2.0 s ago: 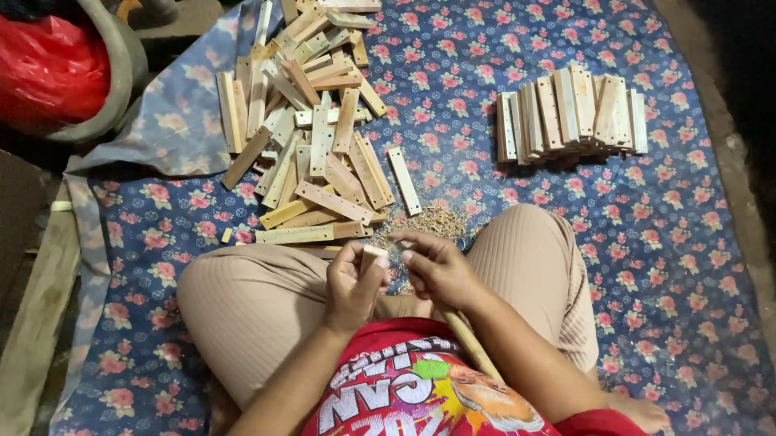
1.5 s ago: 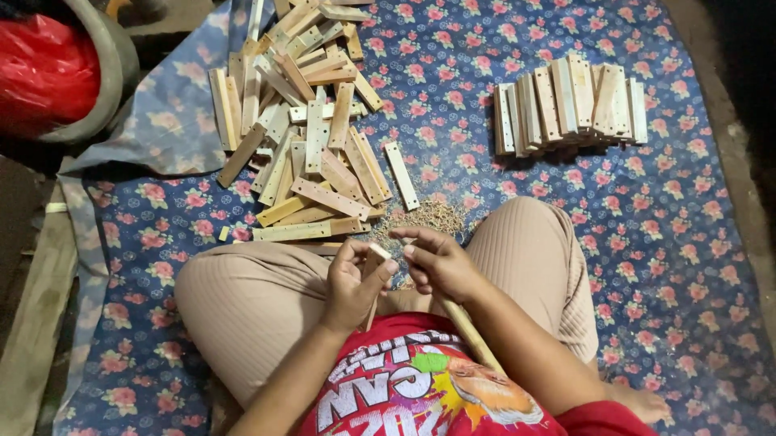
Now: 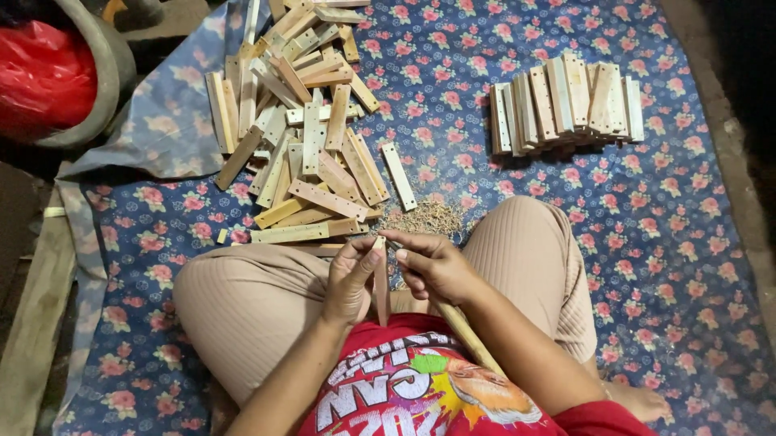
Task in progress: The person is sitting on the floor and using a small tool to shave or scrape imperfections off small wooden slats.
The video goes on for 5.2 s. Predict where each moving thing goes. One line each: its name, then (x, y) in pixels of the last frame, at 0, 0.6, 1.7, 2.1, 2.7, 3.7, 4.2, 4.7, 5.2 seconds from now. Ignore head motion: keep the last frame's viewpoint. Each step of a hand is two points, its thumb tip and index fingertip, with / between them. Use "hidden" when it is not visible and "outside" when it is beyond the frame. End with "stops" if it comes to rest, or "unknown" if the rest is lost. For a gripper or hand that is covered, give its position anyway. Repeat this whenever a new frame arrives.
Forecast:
tan wooden slat: (381, 281) (374, 277) (372, 292) (375, 284) (366, 245) (384, 260) (386, 265) (391, 272) (361, 277)
left hand: (377, 253)/(375, 245) (380, 248)/(385, 250) (369, 253)/(372, 245) (389, 261)/(380, 245) (323, 224)/(320, 215) (382, 247)/(381, 215) (389, 251)/(384, 229) (391, 252)/(386, 231) (362, 247)/(367, 246)
right hand: (402, 255)/(388, 230) (403, 261)/(387, 235) (409, 255)/(396, 228) (398, 260)/(384, 230) (405, 260)/(397, 237) (396, 245)/(389, 209) (409, 239)/(395, 213) (409, 239)/(395, 217) (393, 261)/(377, 235)

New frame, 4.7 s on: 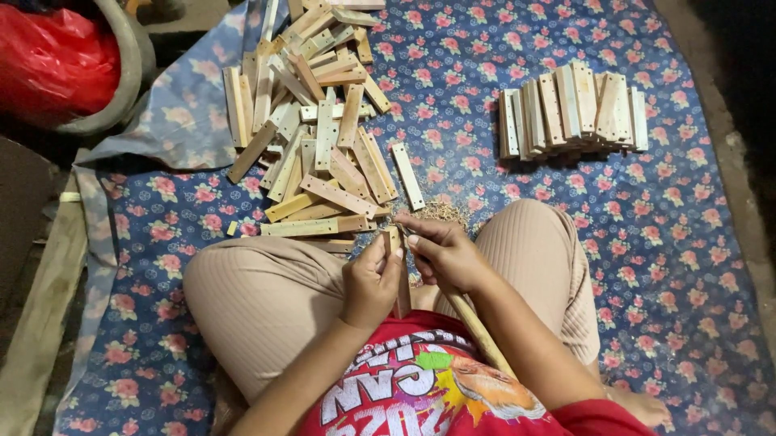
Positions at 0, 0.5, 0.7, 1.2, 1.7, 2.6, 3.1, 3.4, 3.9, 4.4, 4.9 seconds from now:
carving knife with long wooden handle: (458, 303) (446, 317) (445, 320) (454, 319) (456, 315) (446, 317) (446, 318) (445, 318) (460, 316) (472, 312) (514, 301)
tan wooden slat: (398, 272) (369, 276) (371, 279) (372, 278) (379, 288) (381, 286) (374, 279) (373, 280) (384, 283) (383, 291) (482, 181)
left hand: (398, 253)/(394, 232) (369, 246)/(374, 246) (375, 248)/(380, 250) (384, 253)/(386, 254) (383, 265)/(368, 252) (376, 259)/(378, 251) (378, 249)/(387, 249) (383, 252)/(388, 258) (394, 257)/(400, 268) (386, 269)/(396, 274) (468, 199)/(459, 196)
right hand: (415, 241)/(402, 218) (400, 262)/(384, 236) (397, 262)/(381, 237) (409, 260)/(391, 232) (413, 254)/(398, 230) (401, 263)/(386, 240) (404, 262)/(389, 237) (402, 265)/(387, 243) (420, 257)/(406, 233) (435, 245)/(423, 224) (479, 231)/(483, 216)

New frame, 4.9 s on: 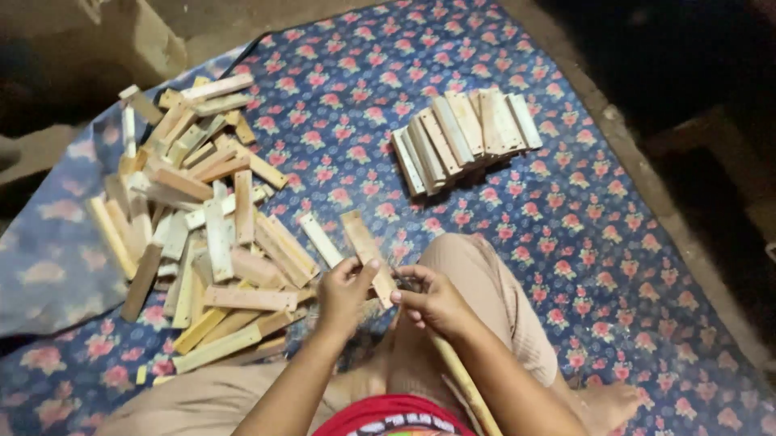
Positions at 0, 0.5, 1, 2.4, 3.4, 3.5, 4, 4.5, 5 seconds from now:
carving knife with long wooden handle: (450, 358) (493, 241) (475, 293) (394, 408) (388, 412) (386, 413) (414, 382) (385, 423) (384, 417)
tan wooden slat: (370, 258) (465, 119) (467, 126) stops
pale whitish wooden slat: (323, 241) (323, 241) (321, 253) (295, 384) (286, 399) (286, 400) (303, 406) (295, 398) (299, 398)
left hand: (373, 265)/(367, 261) (470, 162)/(461, 155) (320, 239)/(299, 236) (303, 371)/(302, 365) (292, 361)/(306, 367) (297, 362)/(309, 366) (302, 366)/(314, 367) (284, 373)/(301, 350) (286, 368)/(302, 348)
right hand: (394, 296)/(396, 274) (477, 151)/(484, 141) (432, 220)/(428, 202) (323, 356)/(306, 328) (324, 360)/(302, 342) (323, 366)/(303, 343) (348, 320)/(335, 304) (317, 379)/(296, 340) (320, 371)/(297, 341)

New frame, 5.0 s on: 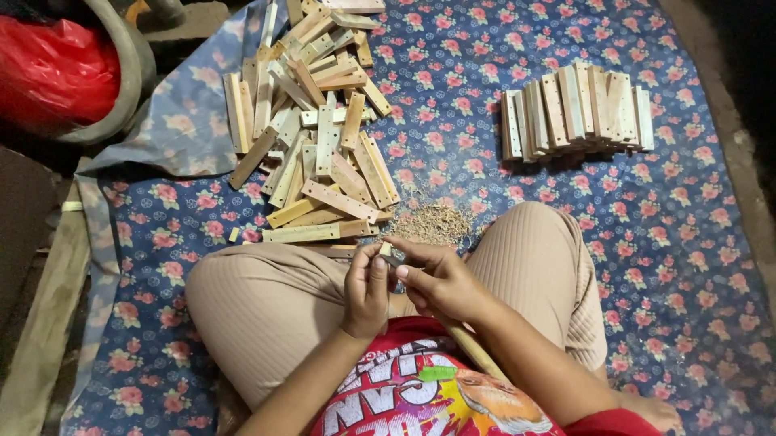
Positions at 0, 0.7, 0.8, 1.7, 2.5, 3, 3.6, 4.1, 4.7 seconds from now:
carving knife with long wooden handle: (451, 327) (485, 319) (469, 333) (455, 330) (466, 319) (477, 320) (459, 319) stops
pale whitish wooden slat: (383, 285) (390, 288) (383, 283) (385, 288) (336, 245) (362, 247) (389, 273) (384, 269) (405, 288)
left hand: (376, 258)/(390, 249) (393, 265)/(400, 260) (382, 260)/(395, 254) (380, 260)/(398, 260) (286, 218)/(302, 225) (324, 240)/(303, 233) (382, 258)/(387, 226) (390, 262)/(393, 268) (401, 268)/(399, 290)
right hand: (405, 270)/(390, 240) (435, 249)/(420, 227) (420, 267)/(403, 234) (404, 270)/(394, 244) (417, 259)/(407, 243) (422, 255)/(417, 233) (406, 253)/(399, 222) (400, 261)/(395, 228) (404, 262)/(400, 239)

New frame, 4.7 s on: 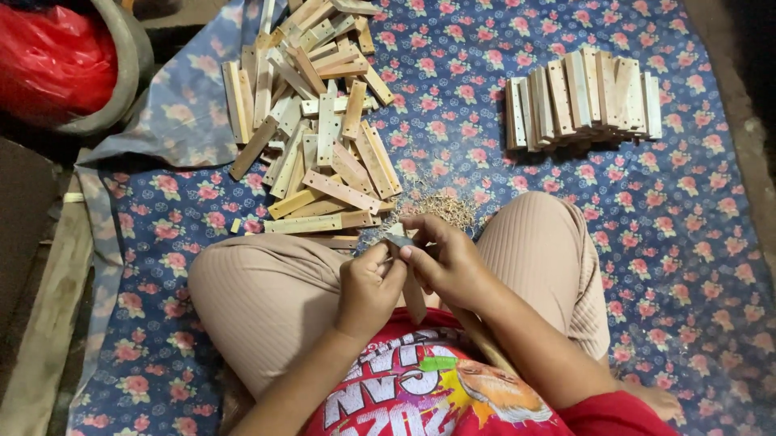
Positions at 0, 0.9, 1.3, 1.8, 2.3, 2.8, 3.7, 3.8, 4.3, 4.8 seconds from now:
carving knife with long wooden handle: (461, 312) (469, 302) (449, 313) (449, 310) (459, 305) (452, 311) (454, 310) (458, 309) (501, 310) (584, 218)
pale whitish wooden slat: (407, 276) (392, 267) (373, 273) (373, 271) (381, 278) (387, 270) (376, 275) (378, 276) (403, 246) (586, 104)
left hand: (404, 256)/(401, 278) (392, 255)/(394, 252) (379, 239)/(388, 249) (379, 243)/(389, 248) (387, 256)/(376, 237) (391, 250)/(398, 241) (374, 242)/(396, 247) (374, 239)/(396, 248) (400, 252)/(403, 247) (582, 123)/(568, 118)
right hand: (407, 250)/(403, 227) (421, 233)/(408, 212) (401, 255)/(387, 229) (405, 254)/(388, 236) (417, 245)/(400, 226) (404, 252)/(390, 221) (406, 251)/(391, 226) (409, 248)/(394, 226) (444, 244)/(440, 219) (593, 133)/(603, 125)

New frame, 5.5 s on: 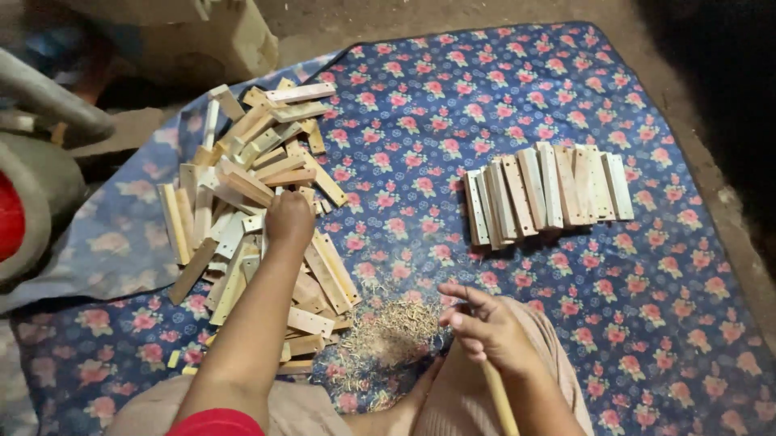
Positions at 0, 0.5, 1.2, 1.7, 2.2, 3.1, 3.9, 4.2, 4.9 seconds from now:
carving knife with long wooden handle: (492, 378) outside outside outside outside outside outside outside outside
tan wooden slat: (301, 214) (260, 420) outside outside outside outside outside outside outside
left hand: (307, 205)/(295, 202) (260, 390)/(256, 376) outside outside/(289, 419) outside/(294, 435) outside/(289, 423) outside/(300, 433) outside outside
right hand: (454, 320)/(444, 287) (346, 413)/(335, 378) outside/(293, 411) outside/(312, 400) outside/(299, 423) outside/(288, 424) outside/(296, 423) (327, 428)/(311, 403) (344, 398)/(348, 354)

